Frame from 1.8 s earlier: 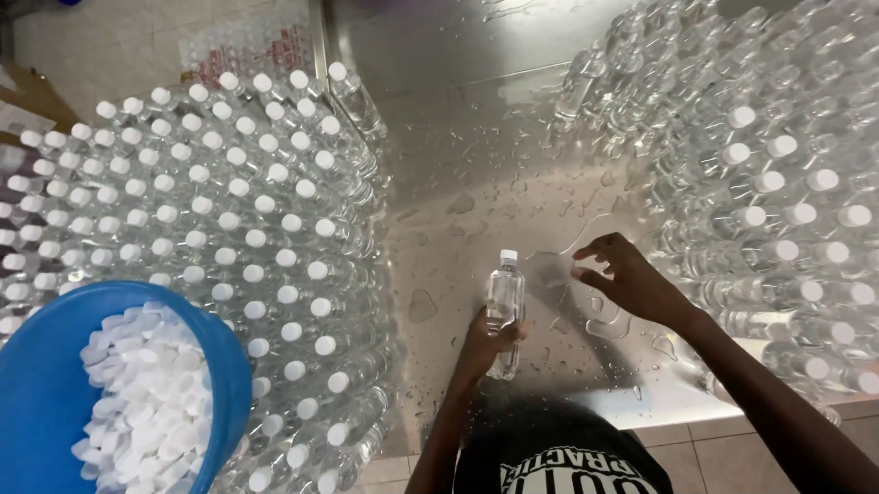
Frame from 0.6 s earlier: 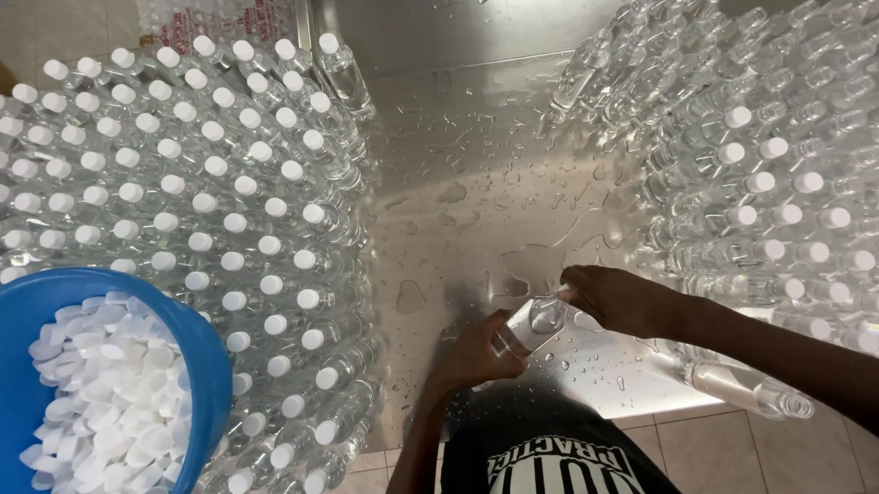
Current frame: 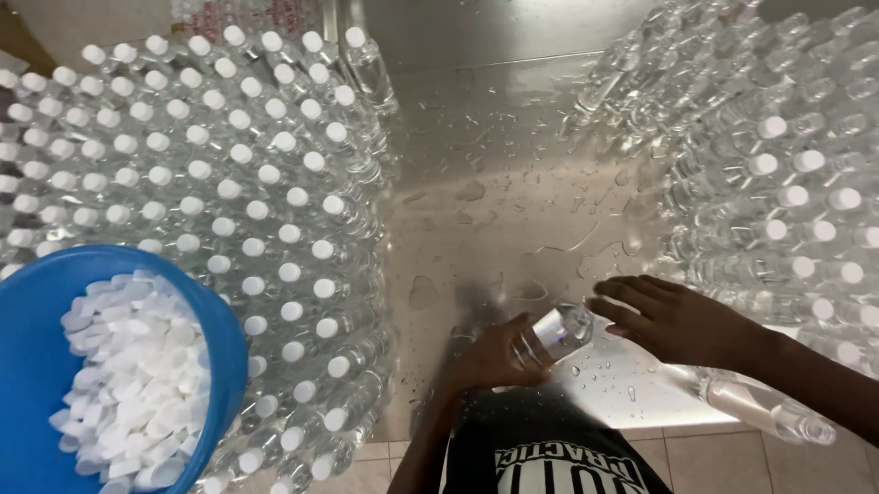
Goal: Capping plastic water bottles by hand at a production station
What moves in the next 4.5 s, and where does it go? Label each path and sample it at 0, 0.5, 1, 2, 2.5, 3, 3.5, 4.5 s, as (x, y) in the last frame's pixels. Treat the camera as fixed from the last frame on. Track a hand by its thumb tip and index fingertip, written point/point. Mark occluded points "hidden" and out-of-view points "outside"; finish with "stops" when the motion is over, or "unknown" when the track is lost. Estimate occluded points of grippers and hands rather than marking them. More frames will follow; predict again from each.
clear water bottle with white cap: (552, 338) (575, 322) (455, 220) (358, 186) stops
clear water bottle with white cap: (731, 176) hidden hidden (697, 183) (556, 301) (560, 313) (565, 336) (510, 149)
left hand: (548, 380)/(549, 326) (556, 349)/(558, 302) (464, 225)/(442, 206) (527, 241)/(523, 217) (559, 315)/(545, 290) (551, 329)/(540, 299) (555, 373)/(560, 320) (522, 187)/(490, 154)
right hand: (612, 335)/(592, 305) (626, 314)/(627, 307) (462, 216)/(461, 192) (697, 181)/(725, 170) (607, 251)/(604, 235) (589, 258)/(568, 242) (605, 325)/(610, 307) (510, 161)/(514, 146)

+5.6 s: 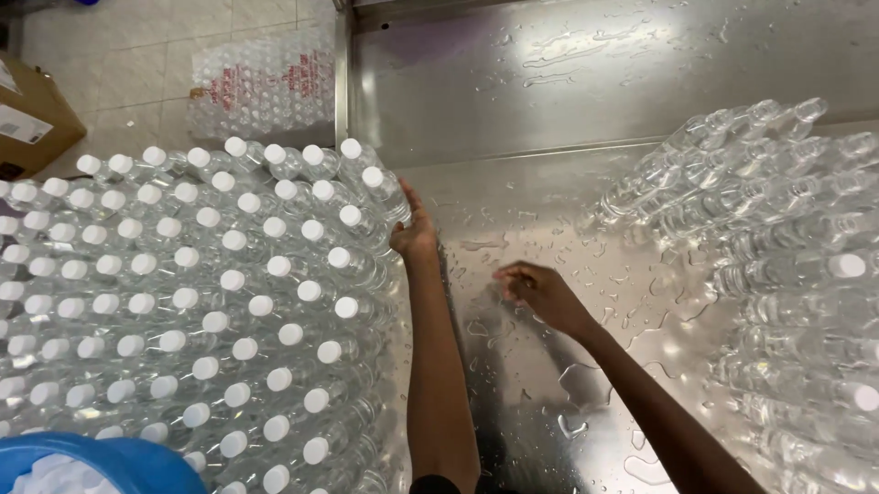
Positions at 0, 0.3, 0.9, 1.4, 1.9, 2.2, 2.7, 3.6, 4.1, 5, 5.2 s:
clear water bottle with white cap: (803, 272) (803, 272) (731, 321) (582, 474) outside outside outside (480, 273) (423, 184) (406, 184) (406, 184)
clear water bottle with white cap: (837, 359) (837, 359) (837, 359) (837, 359) (837, 359) (837, 359) (837, 359) (837, 359) (837, 359) (837, 359) (764, 367)
left hand: (400, 222)/(402, 195) (401, 229)/(406, 206) (611, 418)/(609, 390) outside/(587, 446) outside/(591, 467) outside/(619, 490) outside (474, 277)/(467, 268) (413, 193)/(433, 176) (619, 451)/(638, 423) outside/(645, 462)
right hand: (508, 284)/(495, 274) (626, 334)/(620, 317) (756, 318)/(776, 301) (658, 446)/(653, 408) (670, 479)/(655, 440) outside/(665, 472) outside (462, 255)/(471, 231) (473, 246)/(466, 200) (849, 354)/(875, 360) (782, 362)/(797, 351)

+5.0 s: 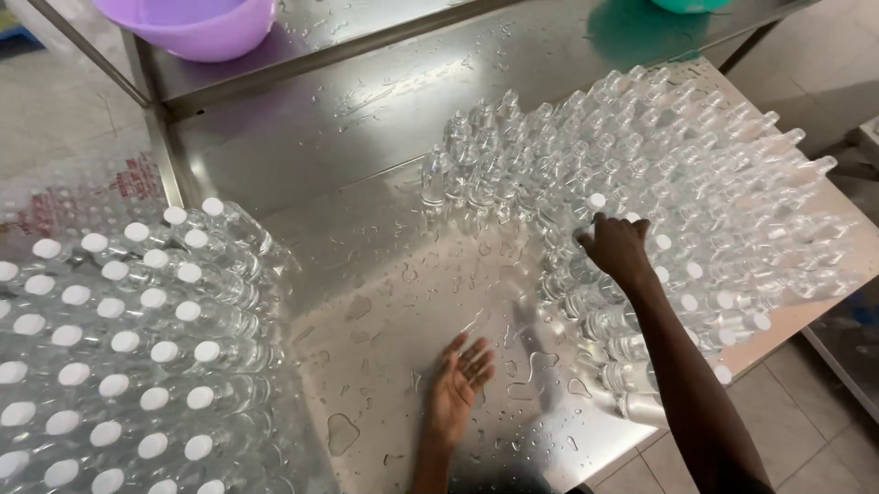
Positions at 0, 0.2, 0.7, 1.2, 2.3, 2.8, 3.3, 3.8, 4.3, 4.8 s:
clear water bottle with white cap: (577, 252) (541, 263) (446, 415) (450, 436) (483, 480) (493, 398) (340, 305) (270, 262) stops
clear water bottle with white cap: (581, 272) (581, 272) (581, 272) (581, 272) (581, 272) (581, 272) (581, 272) (581, 272) (581, 272) (484, 383)
left hand: (455, 355)/(468, 333) (485, 383)/(487, 361) (462, 419)/(441, 389) (462, 427)/(464, 412) outside/(520, 474) (505, 431)/(486, 385) (344, 316)/(331, 319) (263, 275)/(275, 256) (353, 311)/(367, 291) (512, 433)/(472, 362)
right hand: (579, 233)/(597, 231) (544, 253)/(551, 243) (467, 349)/(463, 324) (463, 371)/(446, 362) (517, 414)/(526, 410) (528, 360)/(534, 360) (328, 295)/(335, 276) (384, 318)/(371, 292) (588, 262)/(605, 247) (494, 375)/(495, 353)

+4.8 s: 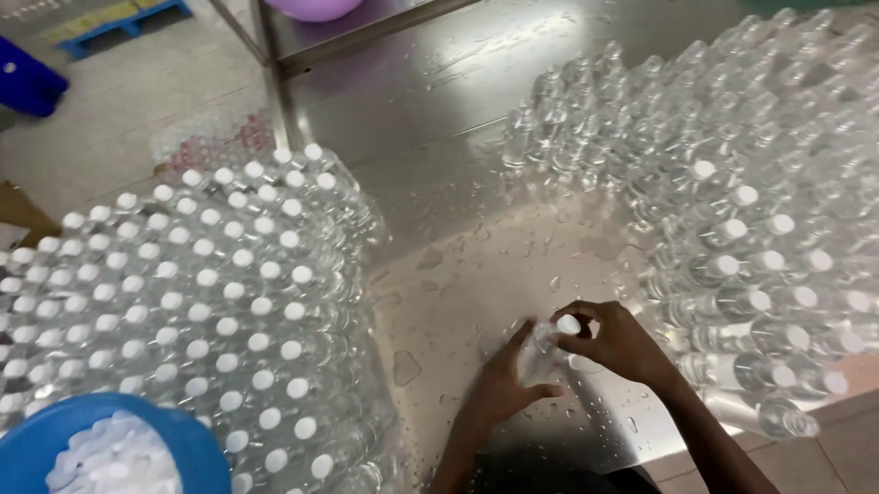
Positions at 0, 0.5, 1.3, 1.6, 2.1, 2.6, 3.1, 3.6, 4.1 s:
clear water bottle with white cap: (540, 346) (488, 381) (530, 397) (526, 416) (525, 434) (528, 376) (409, 286) (353, 244) (335, 239)
left hand: (561, 394)/(529, 322) (503, 375)/(489, 354) (544, 432)/(524, 367) (542, 459)/(536, 383) (529, 469)/(549, 403) (532, 408)/(535, 354) (436, 287)/(405, 279) (358, 260)/(375, 252) (488, 304)/(495, 290)
right hand: (550, 336)/(555, 316) (558, 344)/(550, 328) (537, 343)/(572, 352) (552, 379)/(544, 356) (564, 394)/(571, 384) (580, 360)/(585, 352) (412, 279)/(414, 259) (441, 301)/(429, 277) (707, 275)/(728, 264)

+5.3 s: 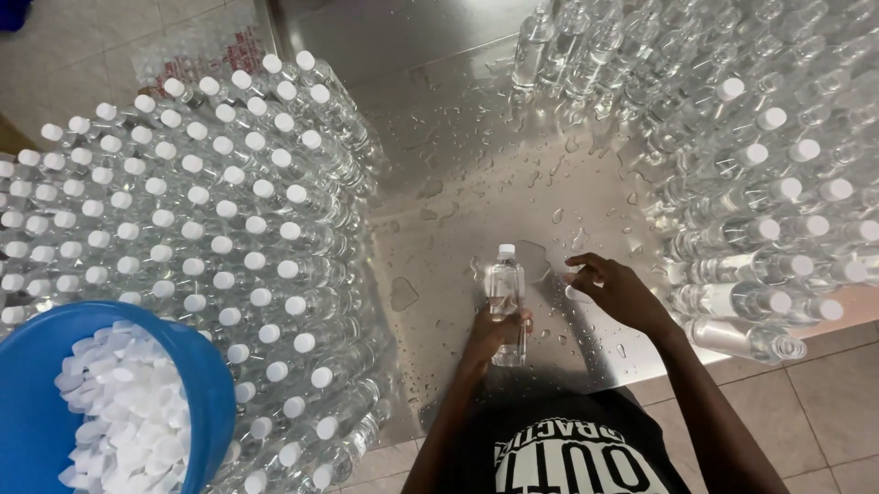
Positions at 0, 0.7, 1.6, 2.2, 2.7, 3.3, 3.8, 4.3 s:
clear water bottle with white cap: (507, 305) (533, 298) (529, 349) (520, 240) (372, 204) (336, 186) stops
clear water bottle with white cap: (732, 301) (732, 301) hidden hidden hidden hidden (732, 294) (613, 318)
left hand: (526, 313)/(517, 302) (547, 343)/(532, 303) (509, 384)/(546, 359) (505, 260)/(497, 224) (381, 219)/(391, 209) (356, 208)/(358, 186) (426, 221)/(434, 200) (613, 373)/(604, 288)
right hand: (570, 282)/(568, 265) (552, 258)/(554, 253) (585, 337)/(570, 303) (546, 193)/(570, 222) (346, 193)/(348, 174) (628, 276)/(630, 263) (741, 296)/(771, 297) (639, 314)/(648, 291)

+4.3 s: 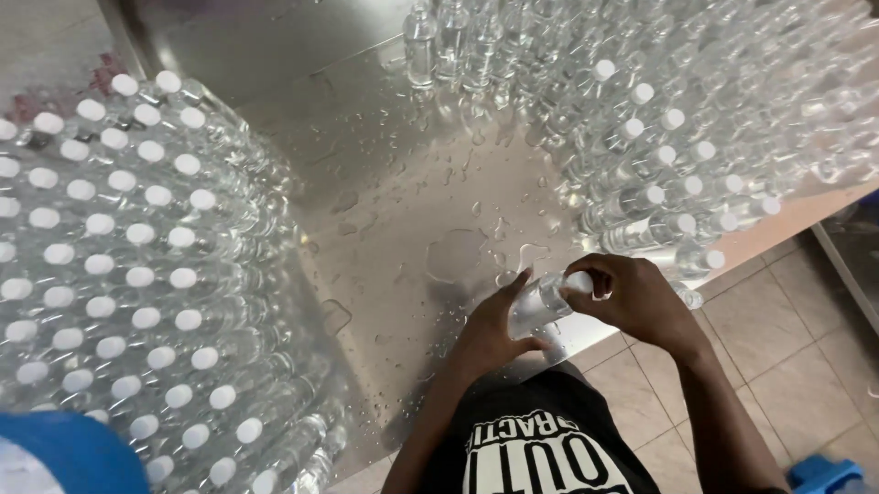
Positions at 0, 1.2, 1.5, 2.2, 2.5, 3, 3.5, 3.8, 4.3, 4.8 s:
clear water bottle with white cap: (541, 302) (438, 320) (446, 318) (455, 328) (463, 332) (462, 293) (349, 261) (301, 270) (256, 256) (256, 256)
clear water bottle with white cap: (622, 206) (622, 206) (622, 206) (622, 206) (622, 206) (622, 206) (622, 206) (622, 206) (622, 206) (552, 233)
left hand: (550, 355)/(529, 273) (464, 355)/(442, 312) (452, 347)/(432, 301) (453, 357)/(438, 309) (460, 371)/(446, 317) (463, 337)/(448, 293) (369, 269)/(331, 257) (311, 275)/(319, 262) (314, 274)/(317, 256) (513, 299)/(496, 266)
right hand: (563, 294)/(568, 269) (450, 282)/(438, 273) (465, 282)/(458, 277) (491, 318)/(475, 295) (491, 296)/(495, 289) (478, 248)/(507, 283) (345, 253)/(340, 234) (272, 267)/(257, 239) (596, 182)/(610, 164) (565, 231)/(587, 218)

